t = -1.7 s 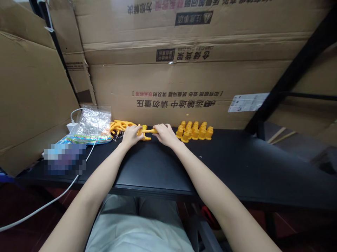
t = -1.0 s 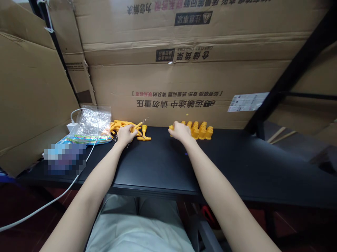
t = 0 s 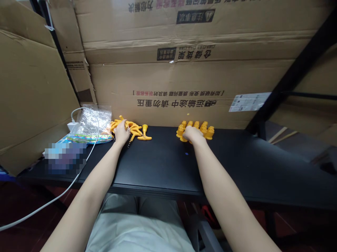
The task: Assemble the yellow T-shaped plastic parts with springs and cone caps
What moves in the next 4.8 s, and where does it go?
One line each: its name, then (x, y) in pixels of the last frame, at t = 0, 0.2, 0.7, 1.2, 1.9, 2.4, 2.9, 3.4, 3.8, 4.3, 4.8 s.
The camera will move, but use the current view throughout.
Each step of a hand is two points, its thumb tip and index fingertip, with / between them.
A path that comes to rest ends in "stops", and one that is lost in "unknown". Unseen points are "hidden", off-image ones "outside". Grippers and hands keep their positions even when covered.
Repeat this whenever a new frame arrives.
yellow T-shaped handle with metal spiral: (144, 137) (144, 137) (144, 137) (148, 138) (150, 141) (150, 131) (142, 127) (143, 129) (143, 129) (138, 127) (115, 128)
yellow cone cap: (145, 128) (145, 128) (145, 128) (155, 131) (158, 137) (163, 131) (154, 130) (154, 131) (156, 131) (164, 128) (176, 136)
left hand: (128, 127)/(127, 120) (129, 130)/(126, 120) (132, 129)/(131, 122) (134, 130)/(134, 125) (147, 140)/(144, 134) (146, 138)/(146, 129) (143, 130)/(144, 126) (144, 131)/(145, 128) (143, 131)/(144, 128) (136, 128)/(136, 126) (125, 126)/(127, 124)

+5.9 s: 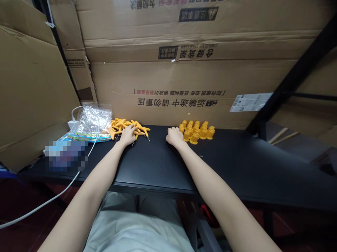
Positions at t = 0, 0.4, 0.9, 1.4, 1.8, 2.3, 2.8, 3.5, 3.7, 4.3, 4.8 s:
yellow cone cap: (168, 133) (166, 132) (156, 135) (157, 130) (158, 131) (154, 130) stops
left hand: (133, 134)/(138, 129) (134, 131)/(136, 130) (134, 126)/(136, 124) (136, 128)/(138, 127) (136, 129)/(138, 128) (140, 130)/(141, 126) stops
right hand: (168, 135)/(167, 132) (162, 135)/(166, 125) (156, 138)/(153, 133) (160, 133)/(157, 130) (161, 134)/(157, 130) (156, 133)/(151, 128) (156, 134)/(153, 125) (155, 130)/(154, 129) (156, 124)/(157, 134) (154, 129)/(155, 131) (157, 126)/(154, 130)

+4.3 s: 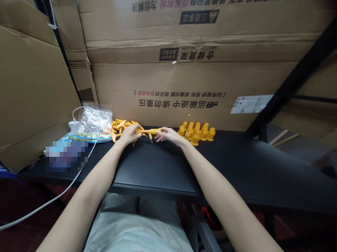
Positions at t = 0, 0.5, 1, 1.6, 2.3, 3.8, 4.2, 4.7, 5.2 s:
right hand: (155, 130)/(156, 132) (158, 127)/(154, 131) (157, 130)/(154, 129) (156, 128)/(154, 132) (157, 124)/(157, 136) (159, 122)/(160, 136) (159, 124)/(160, 136) (158, 126)/(156, 130) (156, 129)/(155, 129)

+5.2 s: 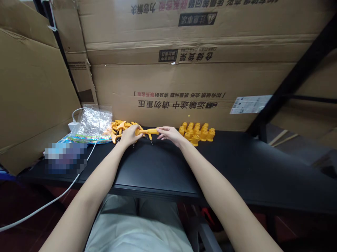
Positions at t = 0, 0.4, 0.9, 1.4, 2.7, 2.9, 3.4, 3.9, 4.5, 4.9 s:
yellow cone cap: (153, 132) (153, 131) (172, 128) (180, 130) hidden hidden (180, 132) stops
yellow T-shaped handle with metal spiral: (139, 132) (139, 131) (165, 127) (171, 127) stops
yellow T-shaped handle with metal spiral: (150, 137) (150, 137) (150, 137) (150, 137) (143, 134) stops
yellow cone cap: (181, 133) (181, 133) hidden hidden (173, 134) (172, 134) (166, 133) (170, 133) (154, 133) (153, 132)
left hand: (142, 134)/(140, 130) (143, 134)/(141, 127) (144, 138)/(146, 134) (148, 142)/(153, 140) (144, 127)/(145, 129) (144, 128)/(144, 129) (149, 136)/(144, 138) unknown
right hand: (156, 130)/(155, 130) (157, 129)/(157, 128) (170, 133)/(167, 130) (176, 136)/(173, 134) (176, 133)/(175, 130) (175, 133)/(174, 129) (162, 136)/(164, 133) (166, 136)/(169, 134) (152, 136)/(151, 131) (153, 135)/(149, 130)

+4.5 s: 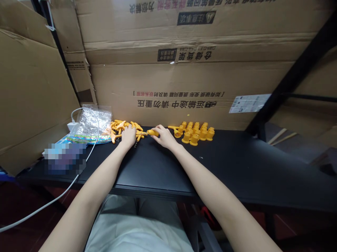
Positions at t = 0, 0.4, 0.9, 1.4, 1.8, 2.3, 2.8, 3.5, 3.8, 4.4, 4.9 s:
left hand: (133, 132)/(135, 131) (130, 132)/(131, 132) (133, 133)/(132, 130) (132, 133)/(132, 129) (133, 133)/(132, 130) (132, 133)/(131, 130) (137, 133)/(139, 122) (139, 133)/(139, 128) stops
right hand: (152, 135)/(150, 131) (152, 134)/(149, 129) (155, 133)/(150, 128) (155, 133)/(150, 128) (154, 134)/(150, 128) (155, 133)/(152, 129) (153, 134)/(150, 129) (156, 134)/(154, 126) (156, 128)/(157, 130) (155, 131)/(155, 129) (156, 128)/(154, 130)

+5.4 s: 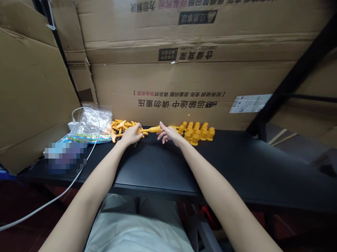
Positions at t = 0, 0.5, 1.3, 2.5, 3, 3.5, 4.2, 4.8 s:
yellow T-shaped handle with metal spiral: (141, 130) (140, 130) (139, 130) (158, 119) (164, 126) (167, 125) stops
yellow cone cap: (155, 130) (153, 130) (153, 130) (169, 124) (173, 128) stops
left hand: (142, 134)/(142, 129) (144, 134)/(141, 130) (143, 134)/(141, 129) (142, 133)/(141, 123) (142, 135)/(143, 131) (137, 141)/(146, 138) (140, 136)/(144, 135) (141, 131)/(140, 128)
right hand: (158, 122)/(156, 132) (156, 131)/(154, 125) (156, 129)/(154, 126) (166, 128)/(167, 123) (173, 136)/(168, 129) (173, 136)/(170, 130) (172, 132)/(173, 128) (182, 132)/(183, 129)

